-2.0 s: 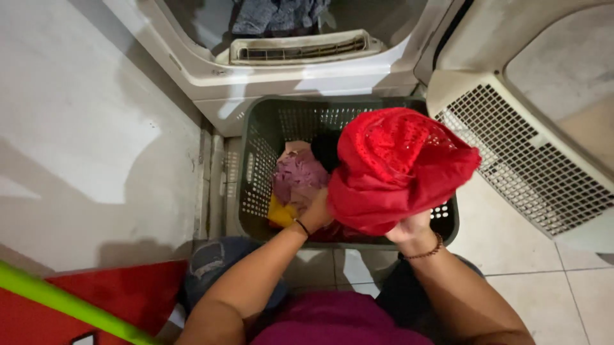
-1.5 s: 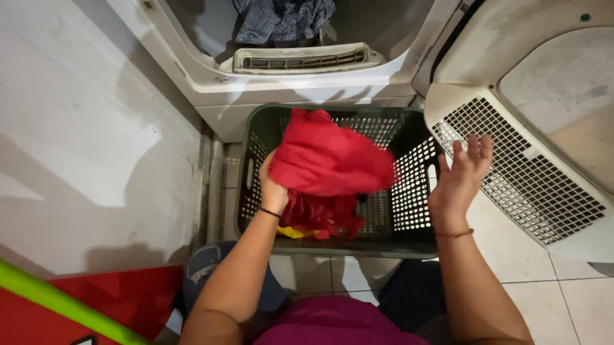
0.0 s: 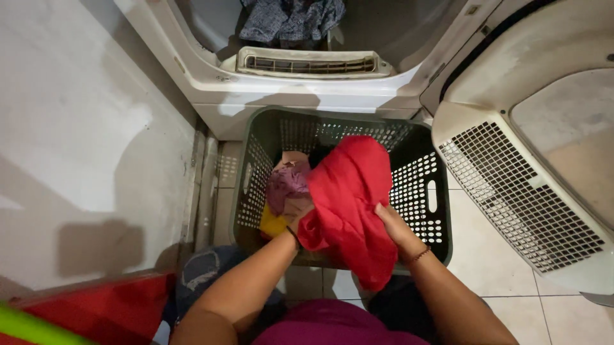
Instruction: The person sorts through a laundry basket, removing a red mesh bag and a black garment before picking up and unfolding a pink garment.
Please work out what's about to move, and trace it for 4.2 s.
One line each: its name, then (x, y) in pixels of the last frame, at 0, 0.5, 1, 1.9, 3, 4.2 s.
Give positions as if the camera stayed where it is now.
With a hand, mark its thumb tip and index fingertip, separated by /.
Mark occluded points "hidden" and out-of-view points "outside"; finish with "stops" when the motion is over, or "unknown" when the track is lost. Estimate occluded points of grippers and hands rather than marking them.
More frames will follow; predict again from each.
red mesh bag: (350, 209) (344, 213) (324, 196) (318, 43) hidden hidden
black garment: (323, 151) (323, 151) (323, 151) (323, 151) (353, 185) (312, 220)
left hand: (340, 198)/(348, 195) (306, 173)/(308, 160) (308, 178)/(306, 157) (273, 170)/(283, 163) (284, 181)/(294, 174) (264, 186)/(290, 184)
right hand: (375, 203)/(361, 194) (366, 204)/(354, 192) (342, 183)/(331, 176) (334, 178)/(330, 182) (358, 193)/(352, 192) (331, 225)/(336, 198)

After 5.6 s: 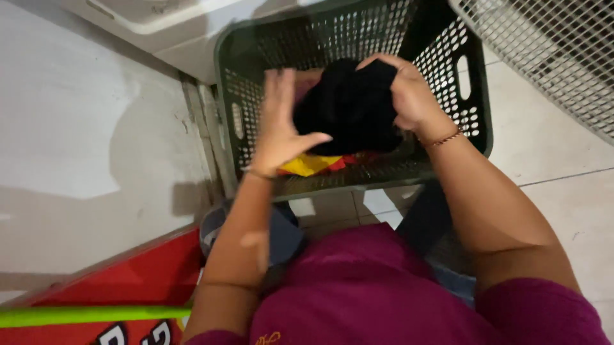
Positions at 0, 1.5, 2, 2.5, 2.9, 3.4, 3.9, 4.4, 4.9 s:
black garment: (351, 107) (287, 117) (322, 115) (366, 123) (321, 127) (295, 139) (344, 110) (334, 106) (294, 109)
left hand: (323, 135)/(287, 75) (221, 91)/(243, 84) (250, 96)/(239, 108) (345, 124)/(351, 104) (296, 107)/(298, 85) (245, 120)/(258, 99) (267, 94)/(258, 67) (293, 100)/(291, 84) (245, 86)/(260, 77)
right hand: (373, 75)/(361, 72) (347, 112)/(352, 60) (421, 38)/(412, 39) (381, 80)/(370, 78) (343, 129)/(324, 104) (354, 151)/(341, 109) (380, 71)/(369, 72) (401, 49)/(401, 54) (345, 116)/(339, 103)

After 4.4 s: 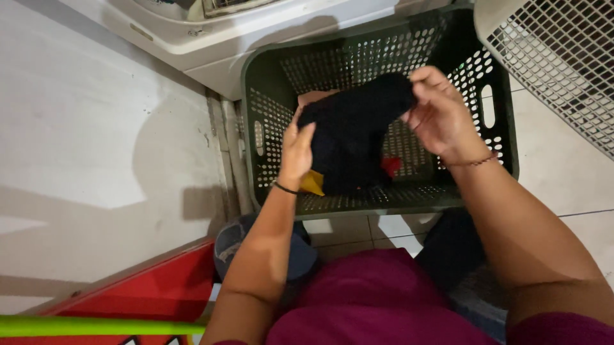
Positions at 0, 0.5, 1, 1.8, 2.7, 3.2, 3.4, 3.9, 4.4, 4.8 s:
black garment: (350, 132) (311, 135) (346, 110) (329, 116) (351, 156) (339, 157) (343, 172) (332, 140) outside outside
left hand: (311, 126)/(310, 111) (268, 113)/(281, 105) (251, 113)/(215, 96) (301, 128)/(298, 113) (308, 169)/(308, 132) (312, 128)/(331, 117) (319, 146)/(339, 128) (277, 114)/(254, 91) (280, 102)/(285, 89) (276, 123)/(285, 111)
right hand: (416, 82)/(415, 87) (361, 142)/(355, 129) (457, 63)/(452, 44) (420, 107)/(426, 75) (377, 152)/(370, 136) (370, 147)/(370, 114) (362, 165)/(363, 108) (370, 128)/(368, 91) outside (330, 144)/(325, 135)

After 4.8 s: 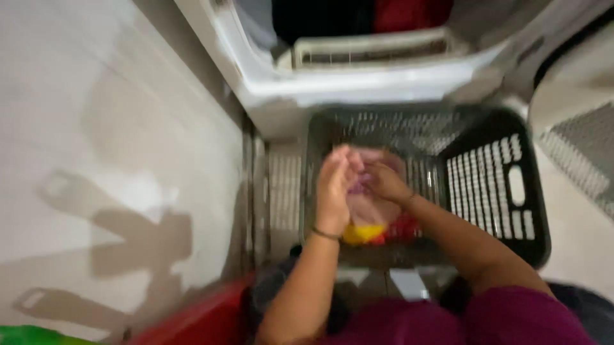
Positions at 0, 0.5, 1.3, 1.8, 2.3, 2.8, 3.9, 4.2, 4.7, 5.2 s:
pink garment: (363, 180) (363, 180) (377, 159) (550, 321) outside (523, 268) (517, 259) (592, 312) (526, 266) (498, 259)
left hand: (340, 158)/(346, 146) (311, 157)/(323, 146) (319, 161)/(330, 151) (381, 152)/(373, 141) (372, 152)/(370, 148) (356, 154)/(361, 149) (361, 160)/(356, 141) (411, 186)/(406, 174) (356, 148)/(359, 138) (374, 158)/(384, 148)
right hand: (361, 180)/(357, 169) (393, 213)/(387, 212) (387, 164)/(383, 164) (454, 143)/(443, 154) (461, 156)/(451, 162) (416, 174)/(419, 156) (458, 142)/(449, 141) (439, 159)/(425, 156) (440, 161)/(443, 147) (414, 182)/(434, 145)

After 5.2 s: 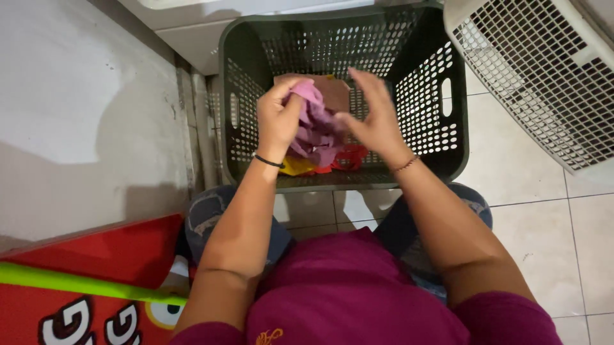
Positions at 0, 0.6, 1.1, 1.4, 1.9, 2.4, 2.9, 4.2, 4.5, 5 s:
pink garment: (315, 125) (330, 129) (334, 130) (326, 125) (341, 126) (316, 123) (343, 129) (349, 137) (339, 136) (329, 123)
left hand: (298, 91)/(307, 81) (316, 109)/(317, 85) (333, 116)/(338, 106) (311, 100)/(314, 98) (337, 141)/(329, 100) (303, 103)/(306, 85) (322, 129)/(323, 113) (338, 144)/(331, 117) (324, 124)/(321, 115) (319, 107)/(307, 106)
right hand: (339, 116)/(352, 73) (363, 100)/(365, 101) (348, 109)/(354, 104) (338, 126)/(339, 115) (345, 122)/(336, 119) (339, 130)/(336, 122) (369, 104)/(356, 101) (358, 109)/(346, 102) (354, 125)/(344, 105) (340, 134)/(327, 108)

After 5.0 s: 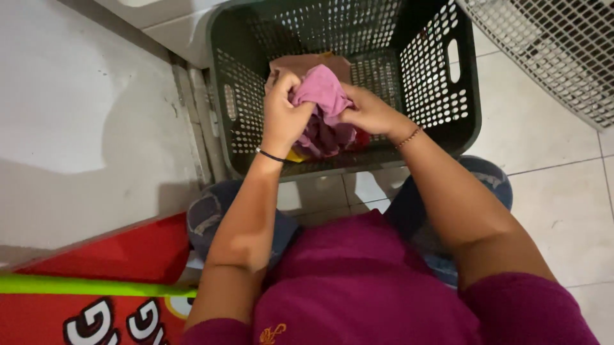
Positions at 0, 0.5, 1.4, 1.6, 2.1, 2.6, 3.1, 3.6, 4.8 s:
pink garment: (323, 108) (335, 119) (342, 122) (352, 109) (364, 107) (363, 84) (346, 95) (322, 107) (321, 112)
left hand: (310, 93)/(298, 94) (316, 130)/(311, 105) (321, 122)/(303, 107) (340, 139)/(332, 127) (338, 130)/(342, 127) (301, 104)/(306, 107) (286, 84)/(295, 82) (289, 83)/(293, 75) (323, 102)/(324, 87)
right hand: (335, 119)/(321, 94) (344, 101)/(333, 87) (349, 95)/(330, 96) (361, 80)/(341, 77) (383, 69)/(349, 70) (410, 53)/(377, 44) (403, 59)/(374, 45) (355, 115)/(370, 109) (332, 118)/(332, 112)

